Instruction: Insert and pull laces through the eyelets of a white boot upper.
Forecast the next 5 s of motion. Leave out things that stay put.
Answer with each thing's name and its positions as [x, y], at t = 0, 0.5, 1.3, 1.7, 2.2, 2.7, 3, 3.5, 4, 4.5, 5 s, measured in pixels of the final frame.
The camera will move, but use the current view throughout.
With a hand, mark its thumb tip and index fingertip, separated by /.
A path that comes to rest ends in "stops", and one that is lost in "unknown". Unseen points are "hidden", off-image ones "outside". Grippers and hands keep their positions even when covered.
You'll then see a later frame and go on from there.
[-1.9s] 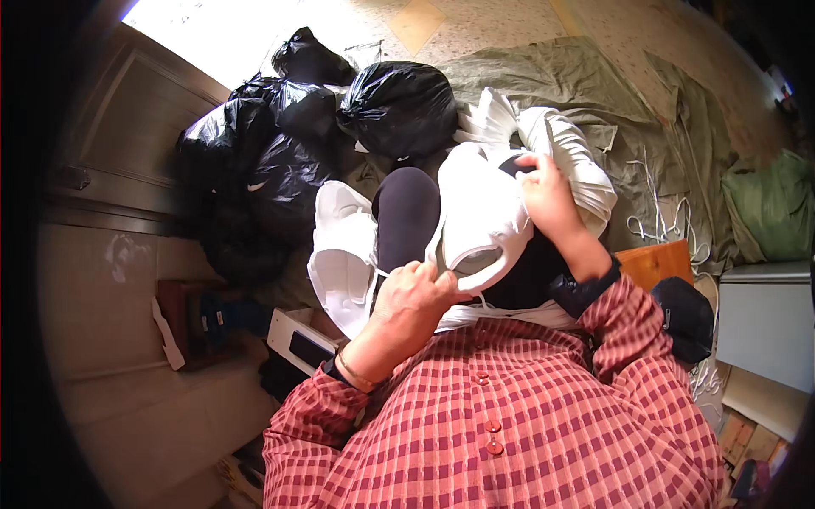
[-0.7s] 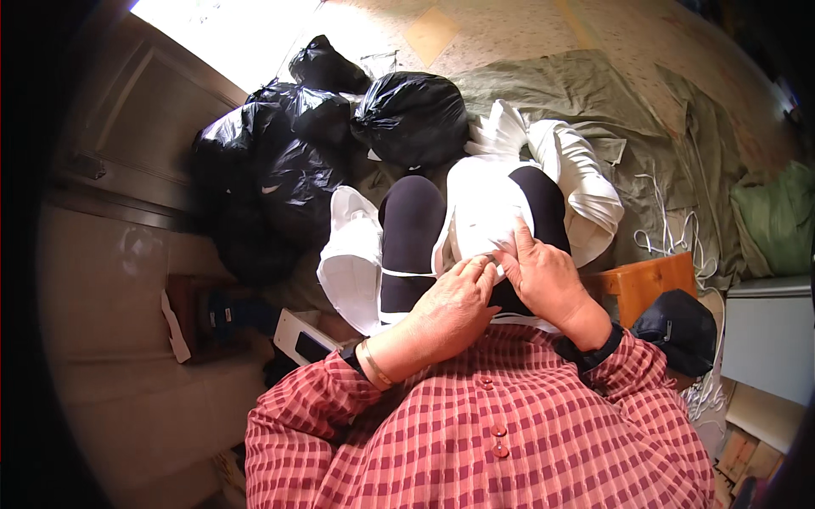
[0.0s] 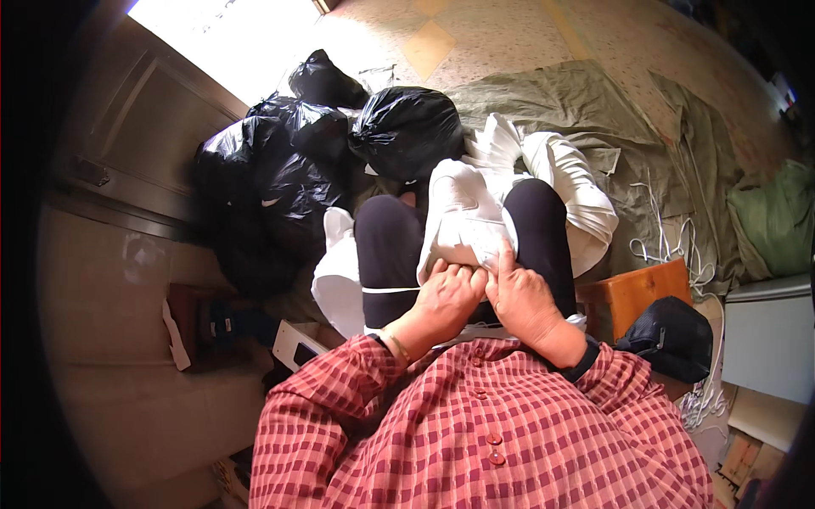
white flat shoelace: hidden hidden hidden hidden hidden [495, 321] [509, 319] [512, 271] [489, 219] [438, 175] [466, 214]
left hand: [470, 296]/[476, 279] [451, 305]/[439, 271] [449, 285]/[446, 260] [453, 295]/[451, 268] [449, 299]/[453, 274] [480, 334]/[476, 320] [497, 323]/[497, 311] [488, 265]/[491, 275] [403, 189]/[424, 184] [193, 210]/[193, 201] [421, 253]/[424, 235]
right hand: [485, 277]/[505, 234] [481, 290]/[501, 246] [491, 293]/[503, 254] [495, 301]/[509, 263] [498, 301]/[508, 268] [511, 321]/[512, 314] [518, 313]/[513, 309] [534, 268]/[532, 273] [588, 179]/[581, 176] [742, 192]/[744, 199] [525, 264]/[527, 254]

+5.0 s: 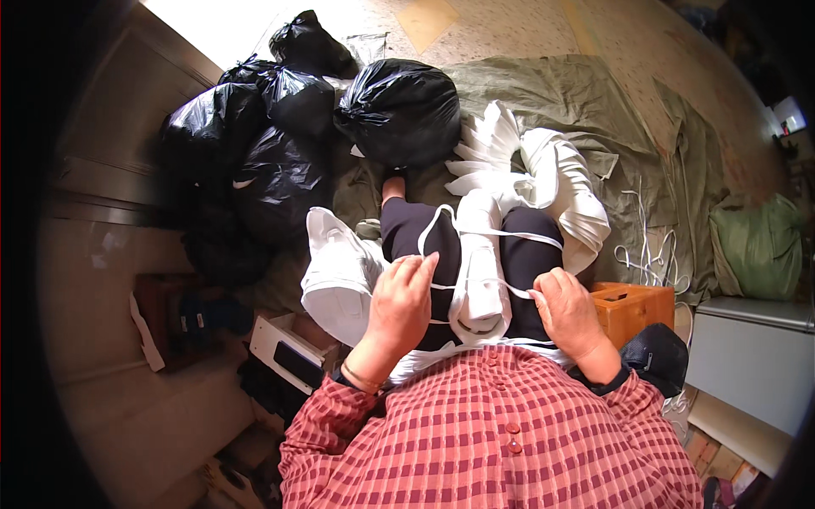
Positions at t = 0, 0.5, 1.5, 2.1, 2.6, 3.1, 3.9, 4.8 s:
left hand: [430, 274]/[435, 254] [451, 312]/[452, 298] [413, 292]/[417, 266] [434, 288]/[440, 277] [447, 262]/[447, 259] [452, 259]/[450, 257] [483, 268]/[474, 262] [484, 360]/[471, 353]
right hand: [535, 290]/[538, 279] [497, 314]/[501, 259] [513, 274]/[510, 262] [512, 260]/[509, 250] [508, 263]/[504, 255] [505, 259]/[499, 255] [496, 263]/[500, 255] [483, 286]/[470, 267]

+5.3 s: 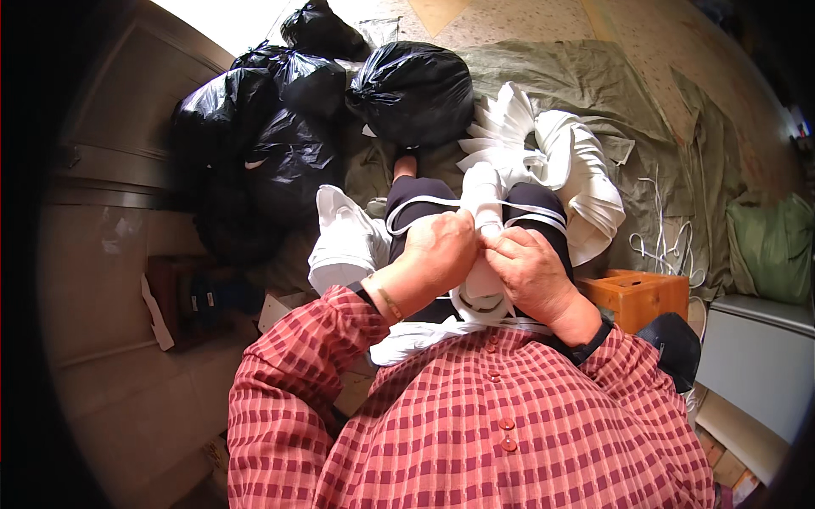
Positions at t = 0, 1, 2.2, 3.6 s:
white flat shoelace: [479, 206] [477, 202] [482, 204] [254, 221]
left hand: [462, 246]/[455, 246] [463, 248]/[462, 243] [488, 244]/[488, 234] unknown
right hand: [497, 267]/[488, 254] [484, 243]/[482, 233] [492, 246]/[486, 240] [466, 264]/[459, 249]

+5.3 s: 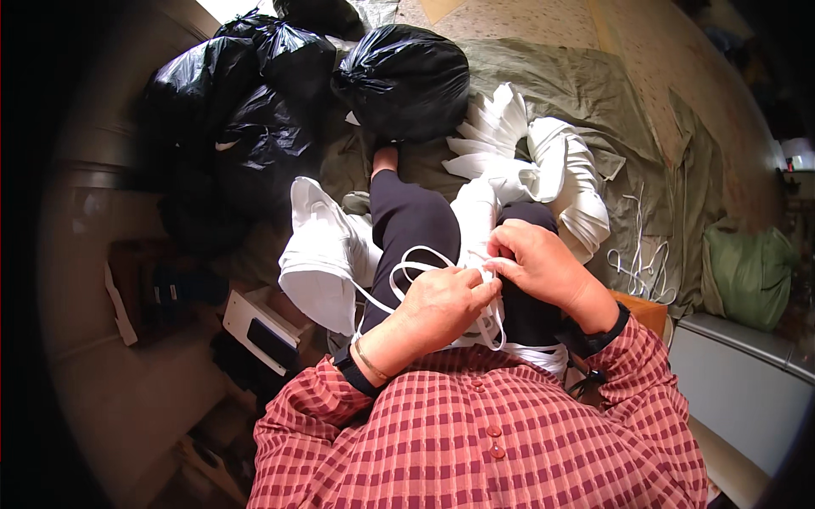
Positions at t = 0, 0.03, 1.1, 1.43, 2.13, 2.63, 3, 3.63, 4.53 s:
white flat shoelace: [439, 265] [438, 265] [442, 265] [443, 265] [448, 272] [443, 279] [448, 318] [452, 307] [482, 281]
left hand: [476, 303]/[497, 285] [477, 304]/[497, 286] [483, 301]/[492, 286] [481, 302]/[492, 287] [463, 319]/[462, 312] [450, 267]/[458, 269] [463, 292]/[473, 291] [476, 280]/[488, 285] [471, 287]/[465, 285]
right hand: [495, 262]/[496, 253] [493, 264]/[495, 256] [499, 255]/[494, 237] [492, 260]/[485, 238] [477, 232]/[492, 220] [487, 268]/[474, 246] [476, 325]/[468, 315] [455, 347]/[451, 334] [492, 246]/[497, 236]

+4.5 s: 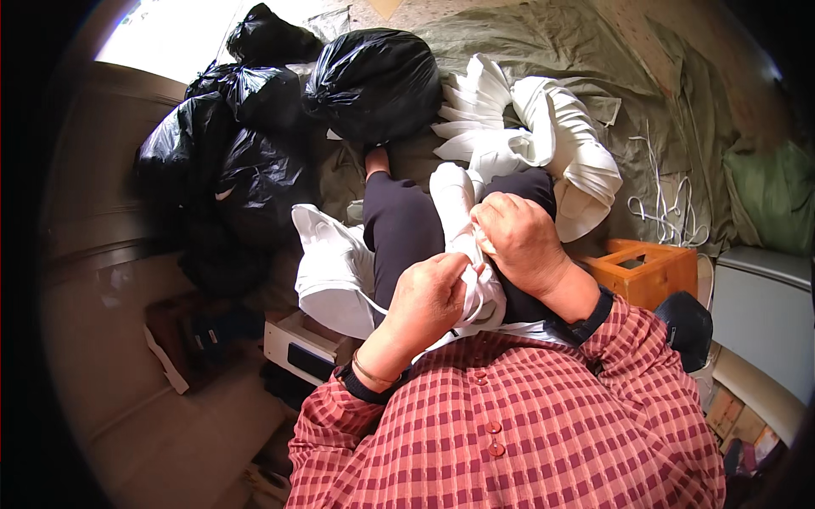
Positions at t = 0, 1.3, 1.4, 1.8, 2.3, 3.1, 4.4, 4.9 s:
white flat shoelace: [475, 267] [469, 278] [472, 283] [461, 251] [462, 242] stops
left hand: [465, 276]/[459, 276] [467, 314]/[463, 301] [481, 325]/[477, 308] [387, 277]/[380, 257] [306, 264]/[319, 282] [423, 286]/[425, 283] [447, 263]/[443, 256] [451, 268]/[452, 255]
right hand: [479, 230]/[480, 218] [479, 235]/[461, 213] [477, 258]/[451, 238] [560, 191]/[544, 223] [653, 214]/[652, 225] [522, 258]/[518, 251] [487, 254]/[491, 241] [494, 256]/[484, 243]

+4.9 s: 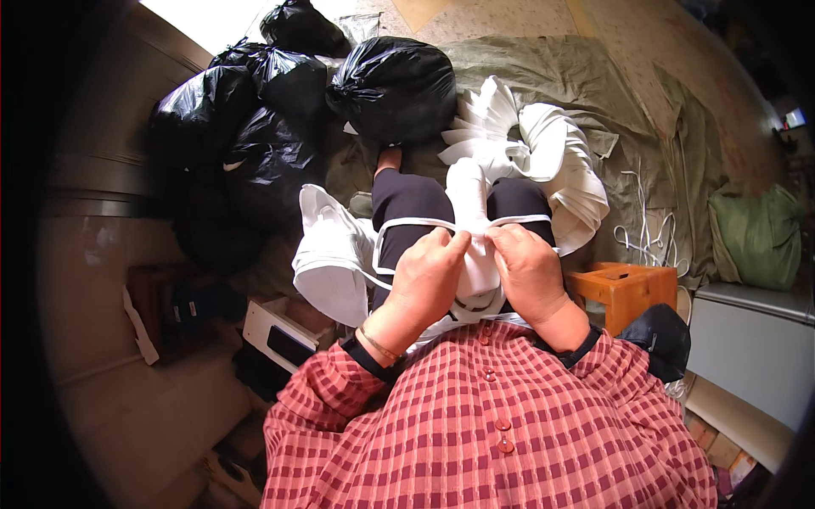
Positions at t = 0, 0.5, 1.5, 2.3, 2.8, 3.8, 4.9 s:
white flat shoelace: [472, 229] [484, 232] [307, 341] [455, 253] [474, 288] [466, 281] hidden
left hand: [456, 254]/[458, 242] [469, 238]/[467, 229] [65, 334]/[65, 320] [462, 243]/[454, 243] [471, 294]/[485, 272] [458, 300]/[453, 294] [443, 271]/[452, 254]
right hand: [497, 247]/[490, 233] [501, 227]/[494, 223] [471, 261]/[464, 195] [483, 313]/[475, 304] [496, 294]/[480, 279] [455, 221]/[461, 178] unknown

